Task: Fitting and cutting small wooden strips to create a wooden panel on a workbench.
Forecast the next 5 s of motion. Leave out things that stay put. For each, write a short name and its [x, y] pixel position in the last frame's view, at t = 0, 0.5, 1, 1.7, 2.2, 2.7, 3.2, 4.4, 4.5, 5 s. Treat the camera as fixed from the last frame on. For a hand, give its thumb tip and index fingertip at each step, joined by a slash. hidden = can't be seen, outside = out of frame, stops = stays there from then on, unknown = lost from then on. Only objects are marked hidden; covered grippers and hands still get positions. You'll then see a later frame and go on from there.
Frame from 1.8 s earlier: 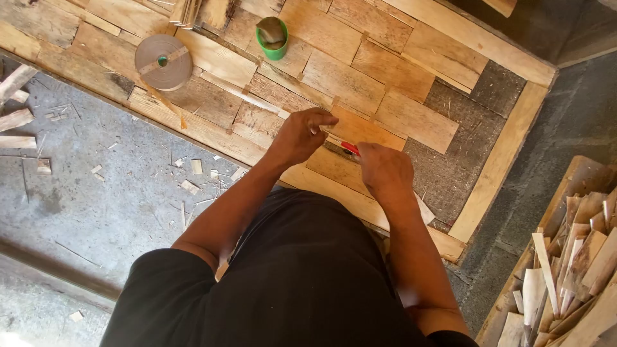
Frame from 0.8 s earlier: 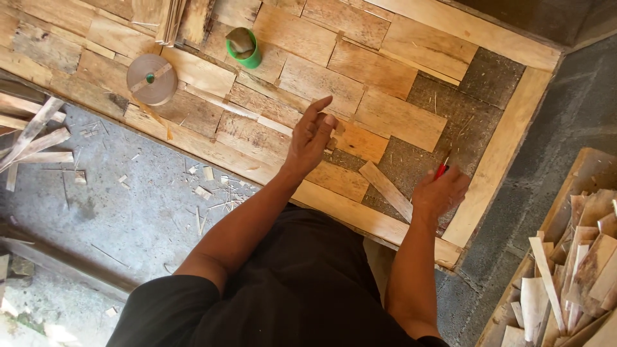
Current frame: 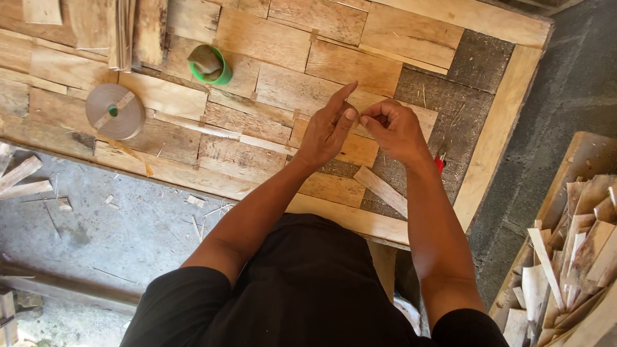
small piece of brown tape: [359, 117] [372, 98] [368, 68] [367, 69] [366, 72] [366, 75] [365, 72] stops
left hand: [354, 111]/[353, 82] [351, 90]/[342, 74] [347, 96]/[350, 82] [356, 89]/[355, 70] [349, 95]/[355, 72] [349, 95]/[359, 68] [350, 93]/[356, 70] [351, 96]/[358, 66] [351, 95]/[358, 66] [354, 91]/[355, 79]
right hand: [362, 119]/[364, 118] [367, 97]/[375, 102] [373, 64]/[375, 63] [368, 63]/[371, 64] [369, 64]/[371, 66] [367, 67]/[369, 68] [369, 66]/[369, 65] [362, 64]/[379, 57] [363, 62]/[380, 57] [364, 75]/[380, 55]

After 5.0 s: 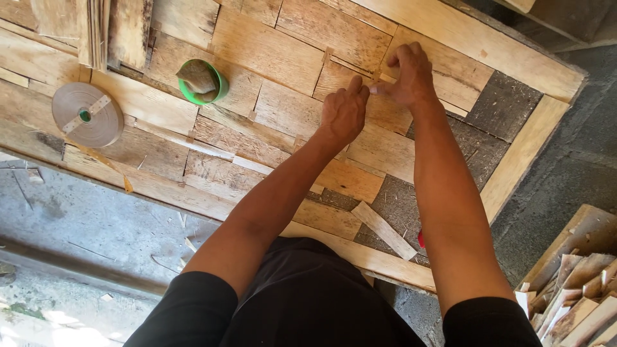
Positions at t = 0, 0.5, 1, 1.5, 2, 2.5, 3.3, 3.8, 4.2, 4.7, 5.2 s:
small piece of brown tape: hidden [341, 121] [320, 157] [308, 164] [294, 110] [296, 109] [291, 108] [292, 106] [290, 105] [295, 102] [287, 99]
left hand: [359, 107]/[360, 93] [326, 97]/[322, 67] [291, 153]/[288, 112] [284, 161]/[281, 132] [288, 135]/[282, 112] [288, 134]/[289, 111] [298, 137]/[286, 107] [297, 135]/[286, 107] [296, 136]/[283, 106] [286, 137]/[281, 105] [269, 126]/[264, 94]
right hand: [371, 88]/[391, 67] [392, 81]/[392, 77] [330, 148]/[329, 148] [311, 163]/[314, 164] [298, 107]/[301, 105] [297, 101]/[301, 104] [293, 99]/[299, 101] [297, 87]/[297, 77] [286, 101]/[304, 84] [294, 95]/[313, 87] [295, 141]/[298, 111]

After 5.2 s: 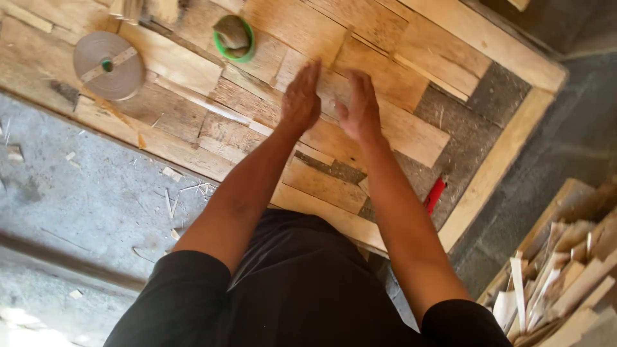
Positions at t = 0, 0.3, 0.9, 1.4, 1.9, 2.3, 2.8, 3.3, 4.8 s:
red utility knife: [435, 194] [435, 194] [465, 191] [405, 216] [427, 220] [338, 203] [352, 215] [387, 227] [361, 215]
thin wooden strip: [364, 186] [364, 186] [364, 186] [393, 231] [412, 231] [311, 220] [305, 217] [342, 210] [324, 187]
left hand: [309, 94]/[315, 58] [303, 75]/[296, 42] [295, 187]/[288, 167] [286, 194]/[284, 179] [279, 198]/[276, 185] [296, 178]/[298, 174] [274, 157]/[280, 155] [308, 140]/[309, 144] [286, 141]/[296, 141]
right hand: [336, 104]/[348, 71] [376, 176]/[387, 166] [452, 190]/[468, 190] [389, 220]/[405, 207] [408, 217]/[426, 212] [327, 207]/[340, 191] [334, 215]/[353, 195] [369, 211]/[376, 200] [340, 205]/[343, 195]

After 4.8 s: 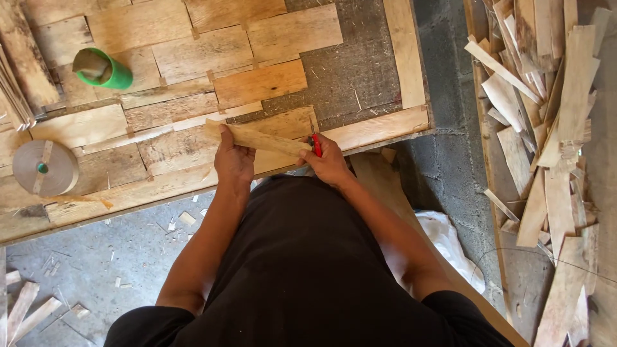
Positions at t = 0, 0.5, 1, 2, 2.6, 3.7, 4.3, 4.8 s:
red utility knife: [316, 146] [321, 146] [327, 149] [327, 153] [329, 152] [329, 154] [331, 152] [335, 154]
thin wooden strip: [262, 140] [262, 139] [270, 143] [271, 145] [273, 144] [274, 143] [275, 139] [281, 143]
left hand: [220, 127]/[235, 125] [224, 128]/[236, 131] [225, 128]/[236, 133] [225, 125]/[237, 129] [228, 123]/[238, 131] [224, 126]/[240, 135] [223, 130]/[241, 136] [230, 125]/[244, 133]
right hand: [301, 152]/[302, 143] [305, 151]/[305, 142] [311, 154]/[311, 145] [311, 157]/[311, 148] [312, 155]/[312, 146] [311, 156]/[311, 147] [314, 152]/[316, 144] [317, 153]/[319, 145]

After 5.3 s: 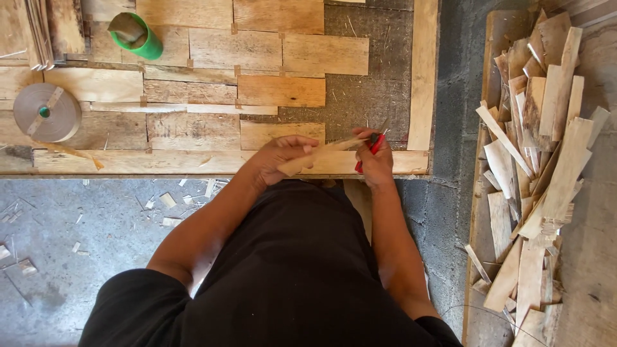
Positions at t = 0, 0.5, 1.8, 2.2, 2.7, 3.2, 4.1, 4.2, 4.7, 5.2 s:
red utility knife: [374, 146] [385, 141] [413, 111] [413, 107] [397, 96] [392, 81] stops
thin wooden strip: [321, 155] [364, 112] [396, 101] [387, 99] stops
left hand: [309, 149]/[316, 144] [352, 131]/[355, 124] [369, 142]/[371, 136] [354, 134]/[367, 118] [363, 140]/[377, 114] [359, 132]/[375, 113] [363, 132]/[378, 111] [363, 131]/[376, 112] [360, 138]/[376, 112] [364, 139]/[378, 111]
right hand: [359, 142]/[362, 135] [370, 134]/[373, 124] [396, 110]/[405, 107] [400, 103]/[412, 101] [394, 102]/[404, 85] [389, 90]/[397, 73] [394, 83]/[395, 73] [394, 84]/[396, 71] [393, 87]/[396, 73] [392, 90]/[399, 72]

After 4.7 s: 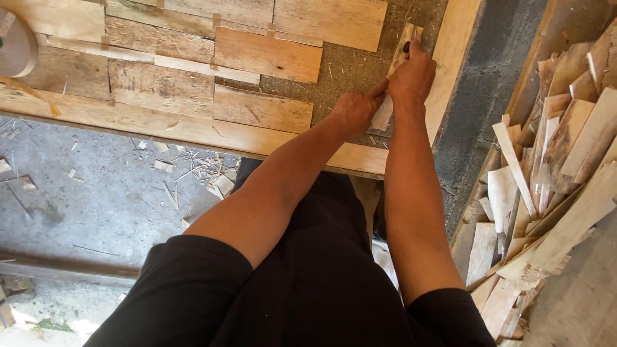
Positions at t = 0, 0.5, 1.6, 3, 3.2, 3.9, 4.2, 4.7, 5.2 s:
red utility knife: [409, 48] [411, 48] [409, 63] [396, 98] [395, 100] [389, 118] [382, 136] [407, 87] [402, 89]
thin wooden strip: [395, 73] [398, 72] [402, 70] [403, 63] [404, 62] [406, 60] [406, 57] [411, 52] [410, 52]
left hand: [361, 119]/[384, 88] [365, 122]/[386, 87] [373, 118]/[392, 82] [372, 113]/[393, 73] [373, 112]/[392, 72] [379, 107]/[397, 63] stops
right hand: [409, 58]/[415, 37] [407, 62]/[419, 36] [407, 76]/[417, 51] [396, 113]/[401, 88] [395, 117]/[400, 92] [386, 134]/[393, 113] [384, 149]/[388, 129] [406, 100]/[417, 76] [403, 105]/[411, 80]

